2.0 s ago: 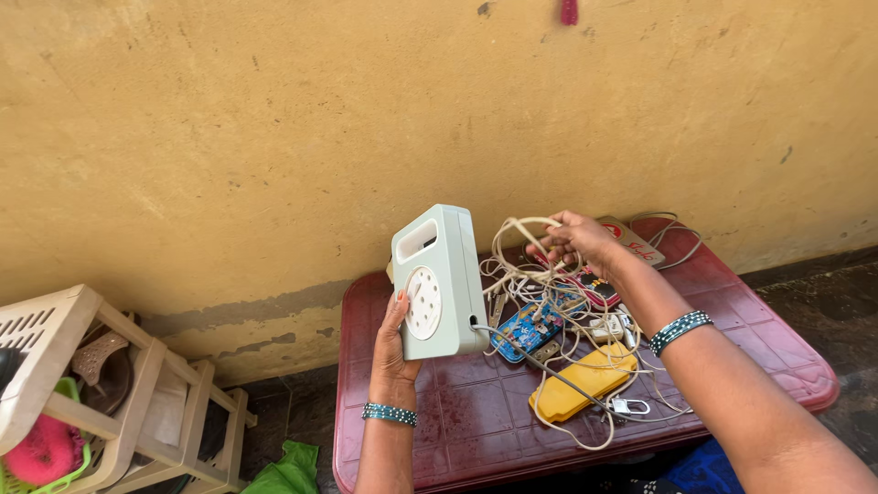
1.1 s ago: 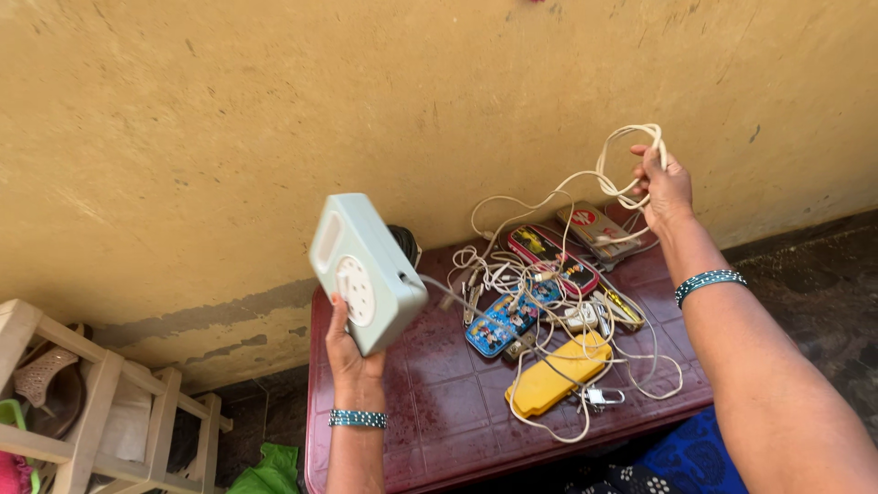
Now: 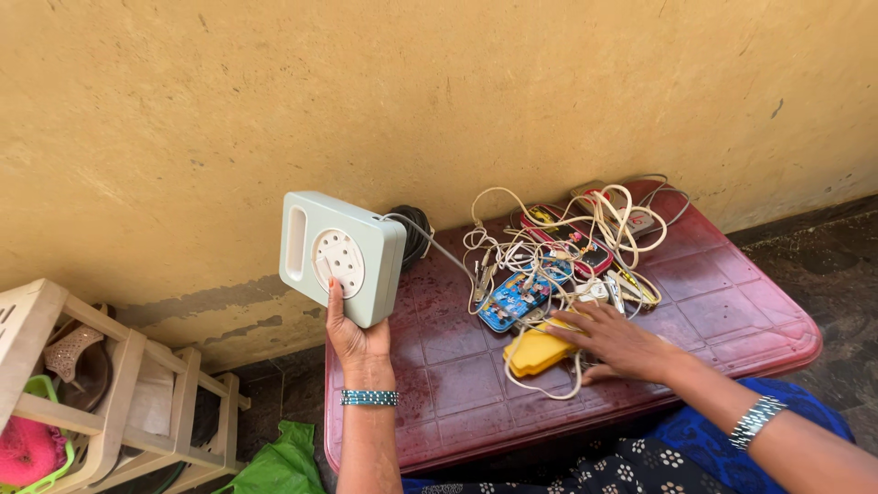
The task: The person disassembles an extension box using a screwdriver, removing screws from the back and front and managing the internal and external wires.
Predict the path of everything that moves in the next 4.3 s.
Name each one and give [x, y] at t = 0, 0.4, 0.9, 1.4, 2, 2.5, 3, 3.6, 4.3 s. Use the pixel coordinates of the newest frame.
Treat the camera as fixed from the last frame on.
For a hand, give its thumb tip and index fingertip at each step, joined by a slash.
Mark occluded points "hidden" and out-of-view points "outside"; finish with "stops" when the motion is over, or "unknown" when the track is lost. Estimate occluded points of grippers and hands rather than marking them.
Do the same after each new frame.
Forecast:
pale green extension box: [342, 258] [366, 255] [382, 255] [430, 260] [466, 271] [488, 281] [486, 278] [483, 276] [450, 266]
yellow screwdriver: [637, 287] [637, 287] [624, 275] [649, 243] [560, 231] [510, 285] [522, 273] [519, 284] [569, 260]
yellow pencil case: [551, 343] [497, 309] [515, 306] stops
blue cartoon pencil case: [523, 292] [494, 267] [550, 243] stops
tangle of thin white cables: [530, 262] [510, 250] [535, 241] stops
left hand: [334, 282]/[337, 263] [359, 279]/[358, 261] [376, 279]/[360, 259] [421, 278]/[397, 263] [456, 288]/[430, 268] [481, 293]/[455, 274] [479, 293]/[448, 273] [483, 294]/[450, 270] [431, 286]/[412, 268]
right hand: [585, 385]/[543, 324] [518, 346]/[494, 295] [637, 287]/[648, 275] [657, 240]/[669, 237] [579, 247]/[570, 233] [532, 300]/[511, 281] [536, 299]/[519, 275] [531, 305]/[515, 275] [562, 271]/[560, 255]

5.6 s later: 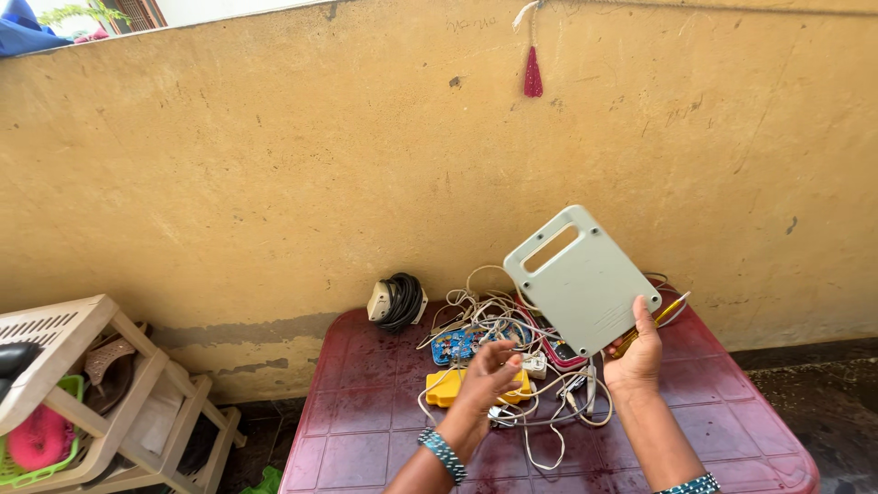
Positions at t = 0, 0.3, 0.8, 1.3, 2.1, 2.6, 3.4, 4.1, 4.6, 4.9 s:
pale green extension box: [582, 280] [567, 286] [548, 309] [513, 328] [438, 320] [449, 353] [451, 352] [462, 351] [456, 351] [453, 349]
yellow screwdriver: [650, 324] [624, 337] [624, 321] [596, 333] [584, 315] [560, 347] [508, 327] [521, 337] [503, 336] [464, 361]
left hand: [520, 358]/[513, 345] [532, 350]/[513, 349] [521, 311]/[471, 254] [536, 352]/[510, 301] [416, 299]/[392, 279] [435, 350]/[406, 319] [446, 368]/[431, 324] [460, 383]/[445, 338] [451, 378]/[438, 338] [446, 374]/[430, 336]
right hand: [640, 299]/[628, 305] [629, 308]/[602, 314] [599, 308]/[599, 303] [564, 324]/[571, 293] [575, 322]/[583, 291] [560, 357]/[570, 345] [519, 345]/[514, 320] [529, 335]/[517, 328] [508, 363]/[503, 341] [494, 392]/[469, 360]

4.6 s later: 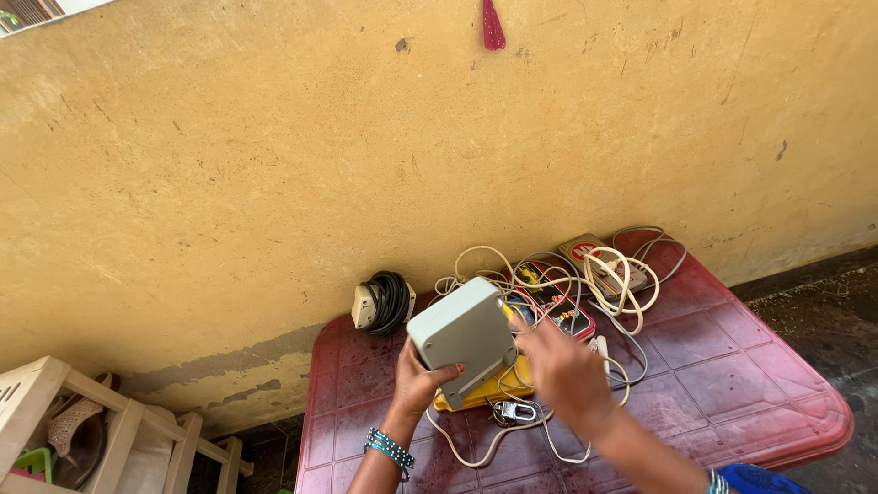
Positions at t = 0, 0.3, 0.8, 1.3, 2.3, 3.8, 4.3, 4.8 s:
pale green extension box: [462, 339] [459, 338] [469, 331] [476, 330] [421, 320] [449, 323] [392, 308] [446, 308]
yellow screwdriver: [513, 317] [477, 354] [467, 353] [476, 359] [513, 329] [526, 338] [485, 379] [531, 347]
left hand: [463, 370]/[441, 329] [457, 366]/[431, 328] [474, 361]/[448, 320] [483, 368]/[458, 328] [399, 339]/[385, 316] [448, 369]/[425, 332] [402, 334]/[368, 311] [414, 333]/[432, 310]
right hand: [524, 345]/[514, 322] [516, 381]/[483, 352] [495, 383]/[472, 352] [498, 382]/[481, 350] [532, 347]/[524, 324] [522, 343]/[522, 330] [496, 390]/[494, 371] [523, 354]/[507, 344]

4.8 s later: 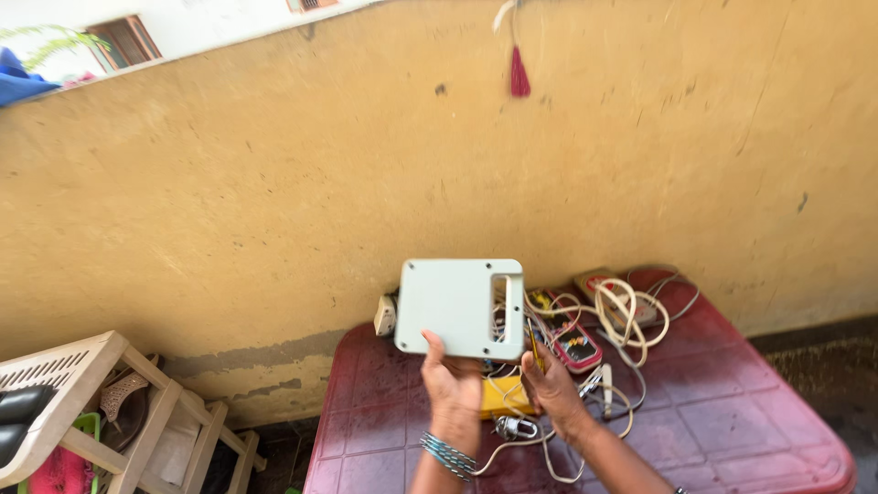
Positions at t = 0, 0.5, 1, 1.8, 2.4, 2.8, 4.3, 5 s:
pale green extension box: [458, 309] [548, 314] [535, 353] [506, 363] [512, 360] [515, 358] [497, 328] [498, 329]
yellow screwdriver: [536, 351] [644, 304] [608, 301] [581, 326] [578, 330] [577, 331] [546, 326] [538, 333]
left hand: [427, 329]/[446, 310] [545, 368]/[565, 386] [518, 363]/[496, 313] [494, 351]/[470, 336] [501, 349]/[470, 333] [506, 352]/[474, 332] [501, 358]/[463, 327] [509, 357]/[470, 326]
right hand: [528, 357]/[515, 348] [612, 298]/[604, 288] [576, 323]/[561, 292] [579, 331]/[576, 314] [577, 338]/[575, 324] [574, 337]/[574, 326] [543, 338]/[542, 314] [536, 341]/[534, 322]

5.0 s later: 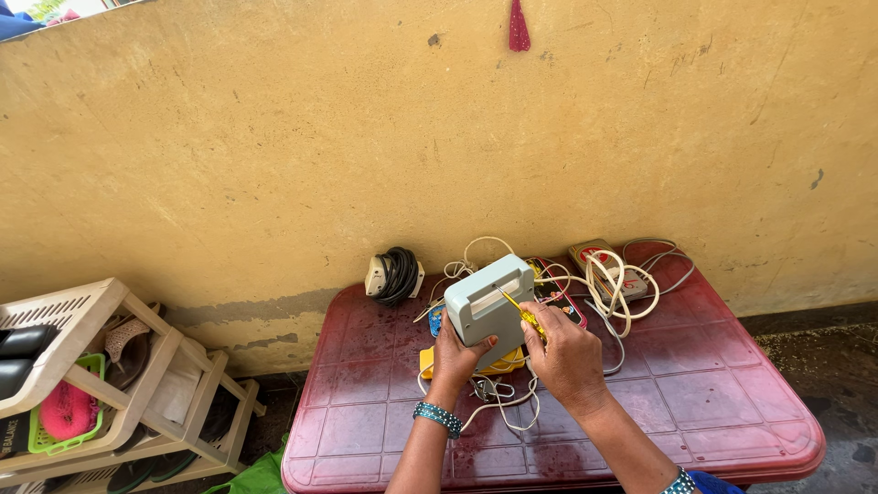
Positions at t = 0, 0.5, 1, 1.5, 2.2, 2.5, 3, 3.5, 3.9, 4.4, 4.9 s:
pale green extension box: [491, 310] [494, 311] [500, 309] [494, 307] [497, 303] [497, 300] [494, 307] [409, 289] [449, 287] [425, 281] [466, 260]
yellow screwdriver: [527, 317] [522, 315] [527, 306] [533, 327] [494, 338] [497, 337] [558, 301] [545, 323] [546, 302] [566, 299] [550, 314]
left hand: [499, 339]/[464, 304] [500, 344]/[467, 307] [507, 346]/[472, 313] [499, 339]/[467, 313] [500, 340]/[467, 307] [502, 340]/[462, 310] [502, 334]/[471, 306] [413, 310]/[417, 294] [446, 313]/[431, 291] [415, 304]/[421, 286] [481, 299]/[451, 273]
right hand: [524, 325]/[524, 306] [520, 324]/[520, 304] [539, 309]/[532, 300] [529, 327]/[530, 312] [494, 349]/[493, 335] [496, 338]/[490, 333] [551, 306]/[548, 293] [540, 317]/[539, 295] [545, 300]/[548, 283] [553, 297]/[553, 304] [526, 317]/[534, 294]

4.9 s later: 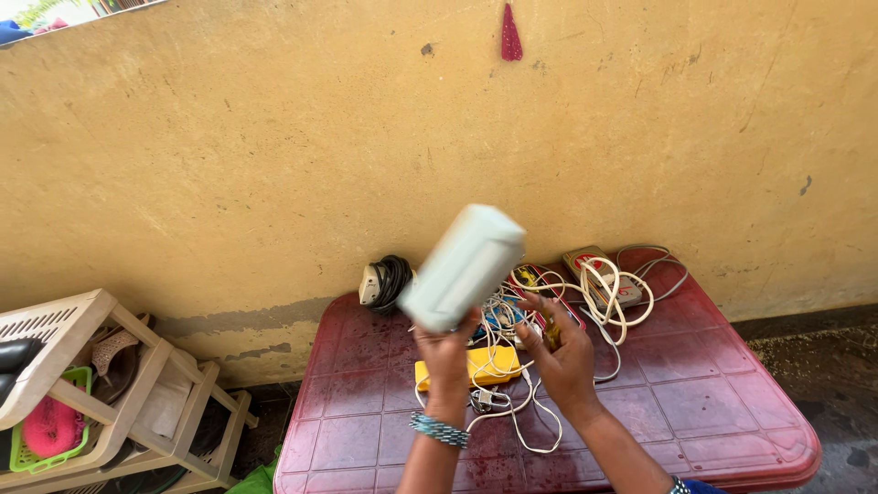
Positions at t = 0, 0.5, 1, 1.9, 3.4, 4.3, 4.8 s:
pale green extension box: [462, 269] [562, 294] [587, 263] [359, 247] [314, 285] [336, 286] [339, 290]
yellow screwdriver: [547, 324] [564, 375] [601, 342] [589, 317] [595, 223] [674, 287] [666, 296]
coiled thick cream cable: [613, 294] [613, 294] [613, 294] [613, 294] [613, 294] [613, 294] [590, 310]
brown case with red sticker: [602, 277] [602, 277] [602, 277] [602, 277] [602, 277] [602, 277] [599, 245]
left hand: [477, 308]/[447, 282] [558, 334]/[558, 293] [567, 346]/[571, 302] [332, 303]/[348, 274] [295, 330]/[319, 301] [325, 322]/[337, 305] [330, 323]/[342, 307]
right hand: [523, 327]/[530, 303] [572, 321]/[565, 323] [625, 305]/[607, 301] [564, 319]/[562, 325] [577, 225]/[586, 219] [642, 302]/[656, 298] [646, 254]/[645, 259]

